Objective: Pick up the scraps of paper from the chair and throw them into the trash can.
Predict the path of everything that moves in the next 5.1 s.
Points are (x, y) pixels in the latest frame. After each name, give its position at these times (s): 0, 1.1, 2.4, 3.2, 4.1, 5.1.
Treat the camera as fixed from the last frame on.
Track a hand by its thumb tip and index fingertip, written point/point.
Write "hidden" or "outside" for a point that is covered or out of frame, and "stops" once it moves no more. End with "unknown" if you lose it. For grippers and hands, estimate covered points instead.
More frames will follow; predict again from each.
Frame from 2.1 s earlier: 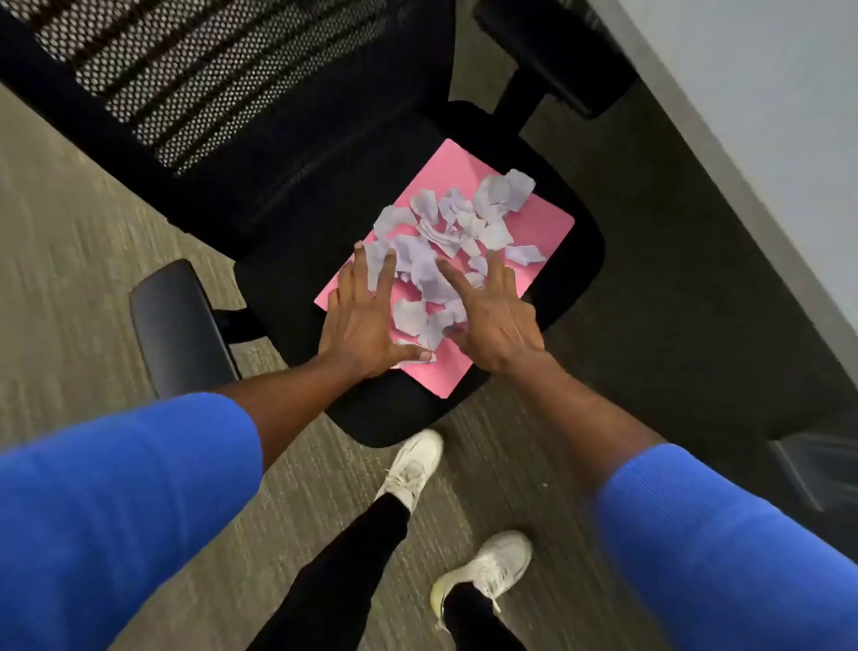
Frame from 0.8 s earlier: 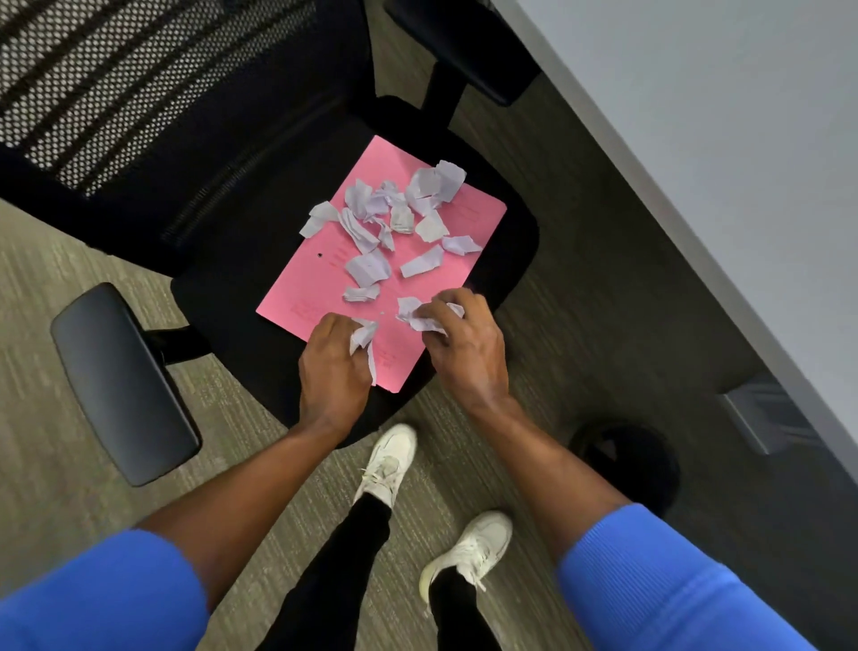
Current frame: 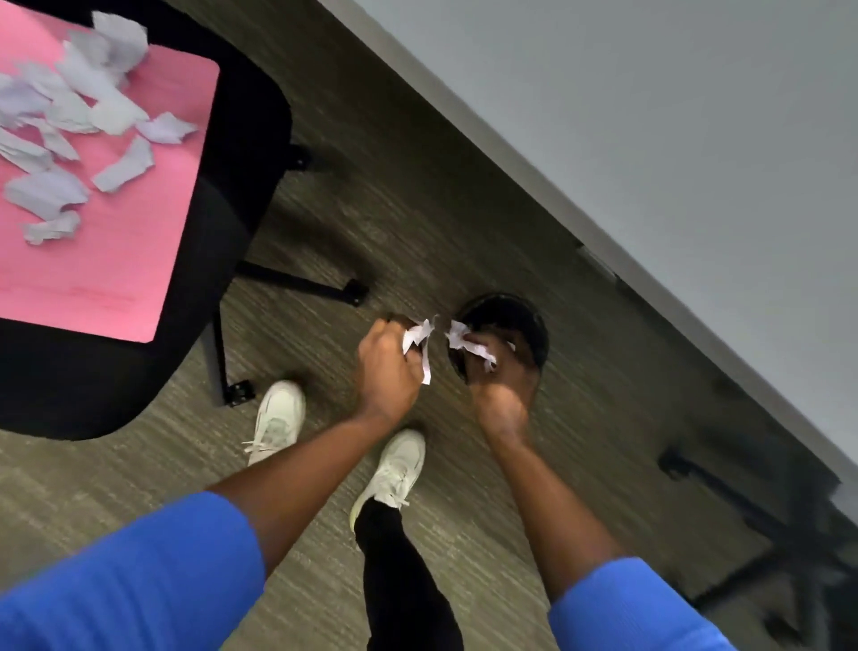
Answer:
bunch of white paper scraps: (418, 341) (484, 334) hidden hidden hidden hidden
bunch of white paper scraps: (40, 188) (40, 188) (40, 188) (46, 181) (110, 231) (472, 338)
bunch of white paper scraps: (123, 132) (123, 132) (123, 132) (95, 126) (196, 207) (501, 352)
left hand: (406, 355)/(406, 352) (505, 336)/(495, 349) (155, 237)/(143, 248) (83, 203)/(26, 144) (89, 251)/(99, 238) (468, 344)/(467, 338)
right hand: (470, 348)/(467, 339) (524, 364)/(520, 347) (257, 232)/(272, 170) (78, 186)/(20, 98) (169, 206)/(157, 193) (494, 349)/(496, 343)

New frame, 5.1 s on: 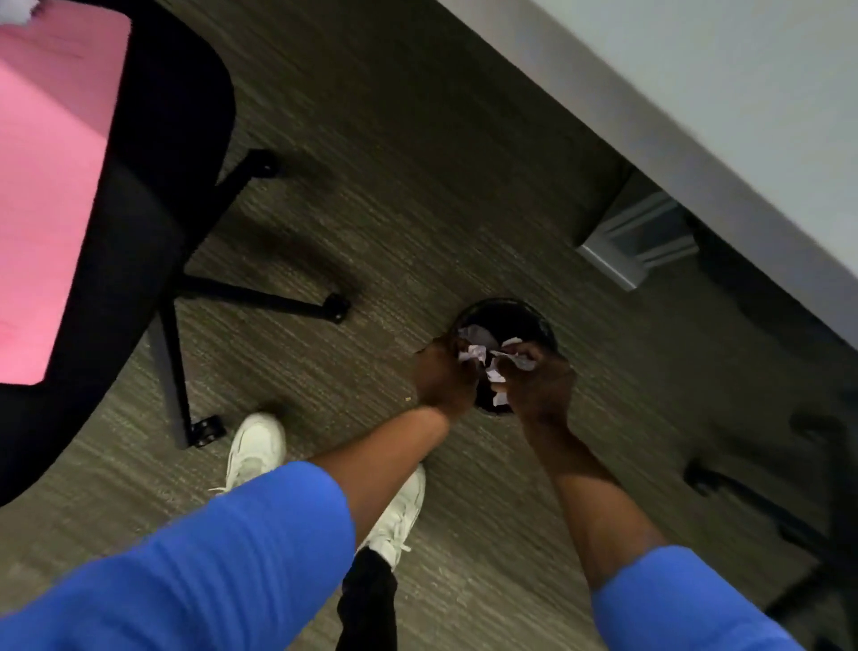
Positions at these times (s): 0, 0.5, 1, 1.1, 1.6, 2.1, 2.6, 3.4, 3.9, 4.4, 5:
bunch of white paper scraps: (473, 352) (511, 354) hidden hidden hidden hidden hidden hidden hidden hidden hidden
bunch of white paper scraps: (508, 365) (538, 358) hidden hidden hidden hidden hidden hidden hidden hidden hidden
bunch of white paper scraps: outside outside outside outside outside outside outside outside outside (47, 147) (288, 236)
bunch of white paper scraps: (16, 9) (16, 9) (16, 9) (16, 9) (16, 9) (16, 9) outside (59, 113) (115, 97) (230, 159) (420, 322)
left hand: (469, 358)/(467, 351) (502, 342)/(495, 345) (484, 355)/(483, 356) (483, 357)/(483, 360) (335, 319)/(334, 323) outside outside outside outside outside (226, 239)/(232, 236)
right hand: (500, 363)/(502, 355) (527, 359)/(537, 349) (530, 372)/(534, 361) (524, 368)/(526, 356) (399, 290)/(397, 265) (59, 126)/(68, 36) outside outside outside (115, 103)/(116, 98) (391, 287)/(382, 308)

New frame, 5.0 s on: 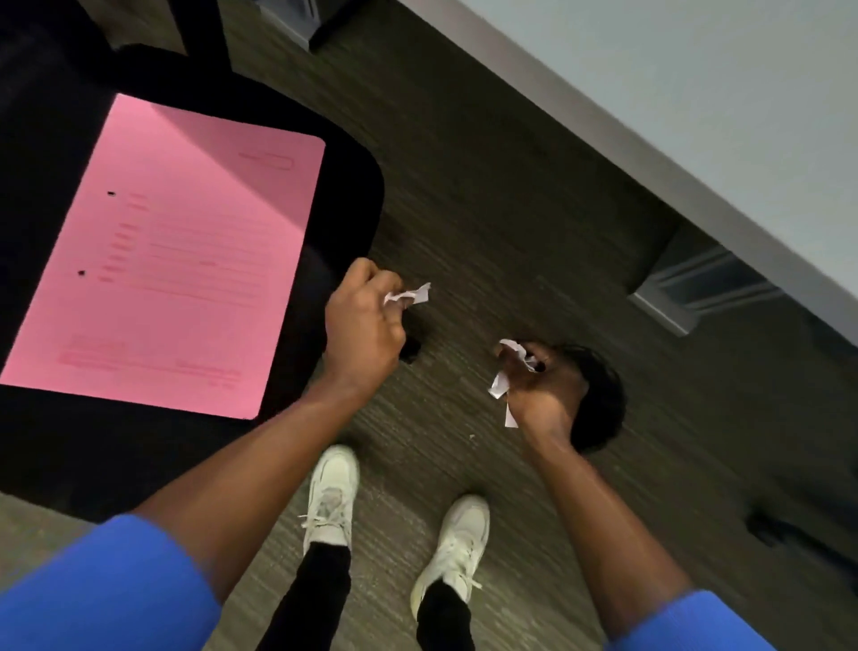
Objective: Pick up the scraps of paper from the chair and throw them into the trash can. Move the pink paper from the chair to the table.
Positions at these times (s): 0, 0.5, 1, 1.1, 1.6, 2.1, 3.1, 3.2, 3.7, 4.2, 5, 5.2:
bunch of white paper scraps: (409, 295) (537, 388) (559, 399) (558, 397) (545, 394) (545, 394) (545, 394) (545, 394) (545, 394) (545, 394) hidden hidden
bunch of white paper scraps: (513, 369) (590, 414) (605, 414) (603, 415) (549, 413) (549, 413) (549, 413) (549, 413) (549, 413) (549, 413) hidden hidden
pink paper folder: (174, 255) (174, 255) (174, 255) (174, 255) (174, 255) (174, 255) (174, 255) (174, 255) (206, 278) (238, 341) outside hidden
left hand: (390, 305)/(395, 303) (548, 402)/(539, 396) (585, 409)/(567, 411) (577, 408)/(561, 411) (570, 368)/(577, 391) (548, 414)/(534, 426) (136, 222)/(148, 254) (94, 226)/(98, 252) (84, 286)/(30, 289) (53, 393)/(41, 404) unknown
right hand: (507, 343)/(499, 360) (598, 403)/(596, 413) (606, 403)/(607, 417) (608, 405)/(610, 414) (615, 388)/(606, 395) (573, 402)/(574, 405) (298, 289)/(309, 283) (284, 290)/(302, 284) (274, 331)/(292, 286) (373, 406)/(369, 336) unknown

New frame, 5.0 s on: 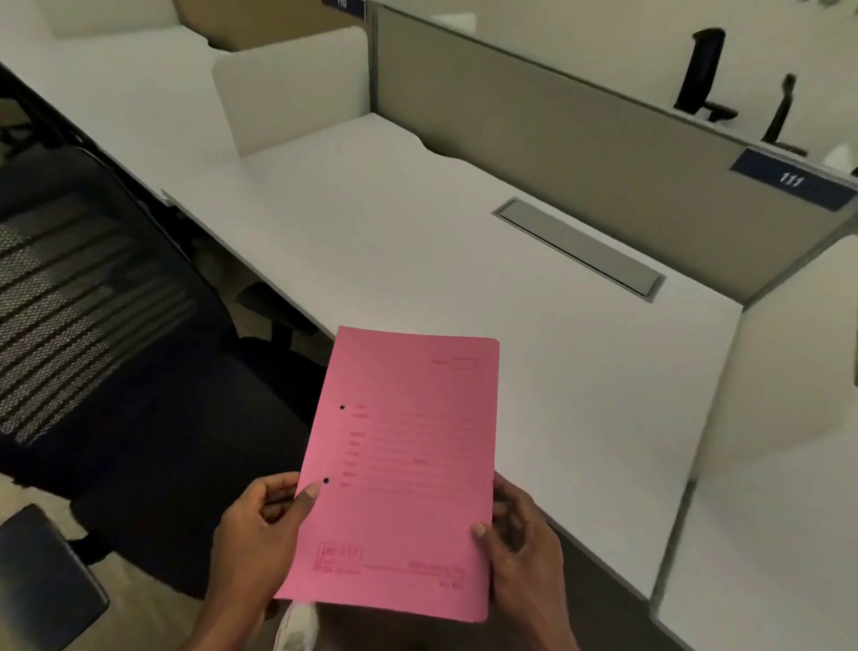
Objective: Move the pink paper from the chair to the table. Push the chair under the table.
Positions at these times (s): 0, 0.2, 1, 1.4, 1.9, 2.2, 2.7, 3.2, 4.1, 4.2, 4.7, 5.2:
pink paper folder: (402, 463) (435, 460) (420, 302) (413, 261) (437, 242) (448, 231) (459, 205) (463, 195) stops
left hand: (316, 483)/(303, 478) (345, 475)/(333, 468) (351, 294)/(345, 291) (353, 250)/(345, 250) (396, 224)/(386, 227) (417, 220)/(403, 221) (437, 204)/(420, 189) (443, 207)/(425, 184) (429, 207)/(420, 200) (418, 215)/(410, 213) (344, 274)/(336, 282) (274, 384)/(263, 388)
right hand: (474, 521)/(488, 478) (508, 522)/(525, 480) (472, 342)/(488, 311) (457, 298)/(469, 265) (464, 274)/(480, 246) (471, 260)/(487, 237) (470, 230)/(486, 217) (473, 217)/(484, 212) (480, 242)/(484, 236) (472, 251)/(473, 247) (414, 295)/(416, 293) (379, 373)/(378, 371)

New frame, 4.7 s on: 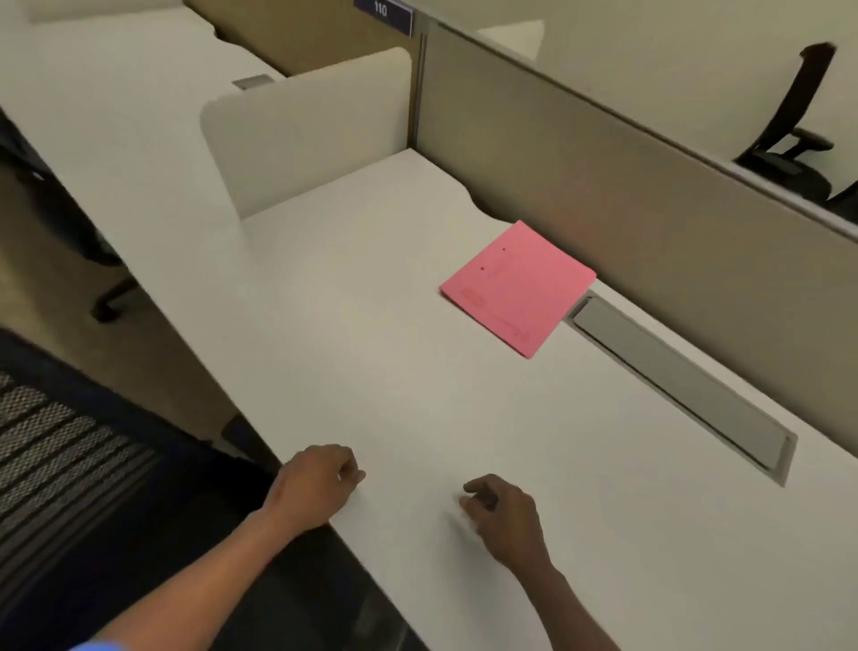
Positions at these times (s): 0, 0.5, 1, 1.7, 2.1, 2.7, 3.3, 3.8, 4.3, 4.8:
black mesh-back office chair: (141, 517) (141, 517) (141, 517) (141, 517) (141, 517) (173, 498) (146, 549) (116, 635) (132, 649) outside
left hand: (363, 469)/(350, 481) outside outside outside outside outside outside outside outside outside
right hand: (462, 502)/(464, 496) outside outside outside outside outside outside unknown

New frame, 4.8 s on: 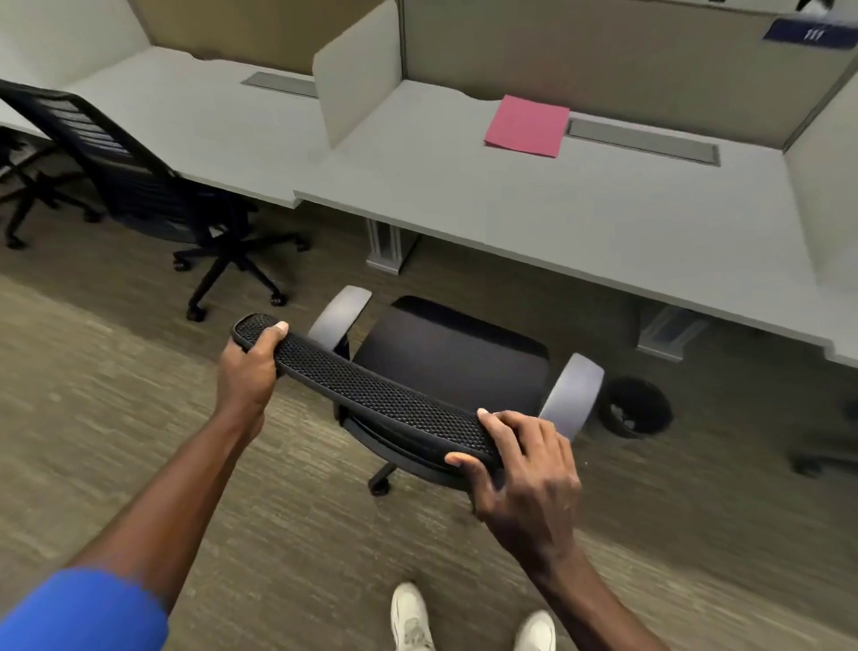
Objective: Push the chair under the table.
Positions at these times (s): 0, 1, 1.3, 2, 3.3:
black mesh-back office chair: (429, 389) (464, 348) (487, 329) (518, 308) (521, 281)
left hand: (286, 327)/(283, 332) (371, 263)/(353, 279) (411, 241)/(390, 261) (464, 206)/(428, 212) (472, 179)/(438, 188)
right hand: (458, 449)/(489, 414) (542, 360)/(560, 334) (574, 330)/(590, 307) (625, 272)/(635, 255) (617, 238)/(628, 228)

